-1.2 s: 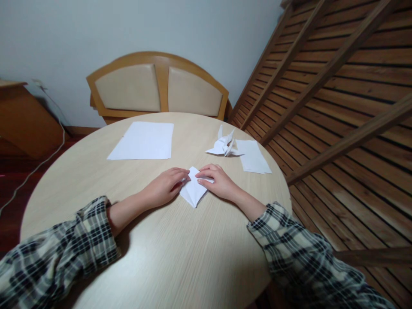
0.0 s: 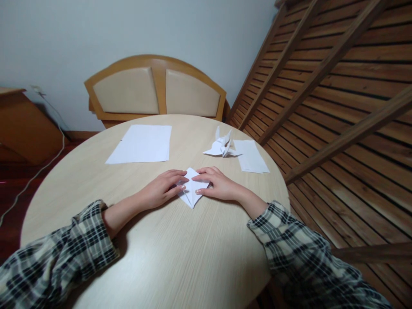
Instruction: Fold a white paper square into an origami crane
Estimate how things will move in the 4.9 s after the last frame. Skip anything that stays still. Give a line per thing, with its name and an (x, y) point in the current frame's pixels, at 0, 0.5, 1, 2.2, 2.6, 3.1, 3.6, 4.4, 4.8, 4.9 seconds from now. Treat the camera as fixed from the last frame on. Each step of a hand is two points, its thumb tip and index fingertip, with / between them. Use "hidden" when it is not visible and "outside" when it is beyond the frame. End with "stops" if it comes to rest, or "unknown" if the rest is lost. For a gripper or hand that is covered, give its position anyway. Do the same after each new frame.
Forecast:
left hand: (183, 189)/(188, 184) (182, 189)/(190, 183) (182, 198)/(189, 184) (176, 183)/(179, 183) (177, 182)/(178, 183) (179, 182)/(175, 184) (178, 179)/(176, 183) (180, 178)/(173, 186) (180, 176)/(173, 185) (182, 174)/(174, 184)
right hand: (195, 194)/(190, 182) (200, 197)/(190, 182) (201, 191)/(197, 192) (201, 191)/(197, 188) (200, 187)/(197, 187) (203, 182)/(197, 181) (204, 181)/(194, 182) (197, 178)/(197, 184) (194, 176)/(198, 185) (193, 175)/(196, 184)

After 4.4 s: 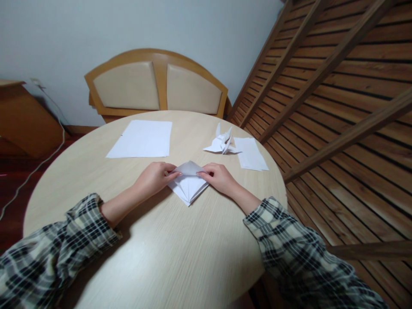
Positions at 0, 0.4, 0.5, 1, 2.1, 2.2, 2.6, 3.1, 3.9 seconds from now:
left hand: (181, 172)/(173, 180) (181, 170)/(173, 179) (182, 169)/(174, 179) (185, 167)/(180, 176) (190, 168)/(190, 173) (190, 167)/(190, 173) (190, 167)/(189, 173) (186, 160)/(185, 170) (181, 170)/(184, 177)
right hand: (197, 173)/(197, 179) (194, 171)/(198, 180) (193, 170)/(196, 179) (193, 169)/(194, 176) (193, 161)/(190, 158) (192, 159)/(189, 157) (191, 155)/(189, 157) (195, 150)/(192, 152) (198, 151)/(195, 152)

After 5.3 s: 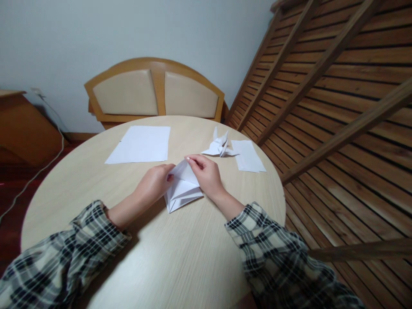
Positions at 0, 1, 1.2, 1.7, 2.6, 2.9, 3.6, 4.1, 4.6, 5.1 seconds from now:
partly folded white origami paper: (183, 186) (192, 182) (191, 183) (189, 185) (187, 186) (186, 187) (184, 185) (185, 185) (184, 187) (187, 193)
left hand: (170, 178)/(176, 178) (178, 172)/(180, 179) (180, 175)/(184, 176) (182, 176)/(178, 184) (184, 181)/(181, 182) (183, 183)/(177, 182) (177, 175)/(173, 183) (179, 176)/(177, 179) (178, 175)/(174, 180) (181, 182)/(176, 185)
right hand: (187, 159)/(183, 160) (194, 164)/(189, 154) (193, 164)/(189, 154) (190, 164)/(187, 155) (188, 165)/(184, 159) (189, 169)/(183, 159) (188, 175)/(185, 159) (188, 175)/(184, 160) (180, 176)/(182, 167) (183, 171)/(190, 175)

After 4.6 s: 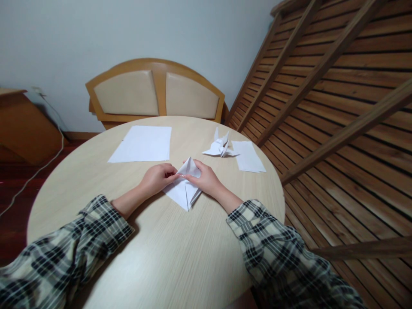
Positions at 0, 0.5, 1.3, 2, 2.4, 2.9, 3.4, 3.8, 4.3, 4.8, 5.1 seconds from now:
partly folded white origami paper: (185, 186) (189, 192) (190, 195) (191, 195) (189, 197) (188, 200) (188, 200) (188, 200) (189, 198) (190, 195) (192, 190)
left hand: (180, 175)/(176, 179) (183, 181)/(178, 184) (186, 184)/(181, 187) (186, 185)/(182, 187) (186, 176)/(179, 186) (186, 178)/(179, 187) (186, 178)/(180, 187) (186, 179)/(180, 187) (185, 177)/(179, 187) (185, 175)/(182, 184) (184, 182)/(181, 186)
right hand: (182, 175)/(184, 166) (185, 170)/(192, 175) (185, 169)/(189, 171) (187, 165)/(188, 168) (184, 167)/(186, 171) (184, 170)/(192, 175) (187, 166)/(187, 168) (188, 163)/(188, 167) (184, 168)/(194, 175) (185, 170)/(192, 177) (188, 167)/(193, 174)

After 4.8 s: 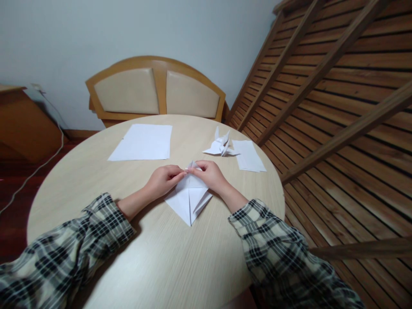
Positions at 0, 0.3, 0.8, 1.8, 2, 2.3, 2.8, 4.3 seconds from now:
partly folded white origami paper: (190, 194) (192, 189) (193, 186) (192, 185) (192, 185) (192, 186) (192, 187) (194, 179)
left hand: (185, 174)/(182, 183) (184, 180)/(181, 184) (180, 180)/(181, 183) (177, 179)/(183, 178) (182, 180)/(185, 177) (188, 187)/(187, 174) (188, 190)/(186, 173) (185, 212)/(194, 198)

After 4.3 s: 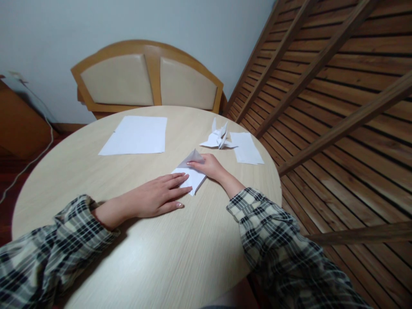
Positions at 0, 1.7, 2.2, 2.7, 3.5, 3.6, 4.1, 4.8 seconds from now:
left hand: (182, 207)/(191, 192) (179, 293)/(204, 224) unknown

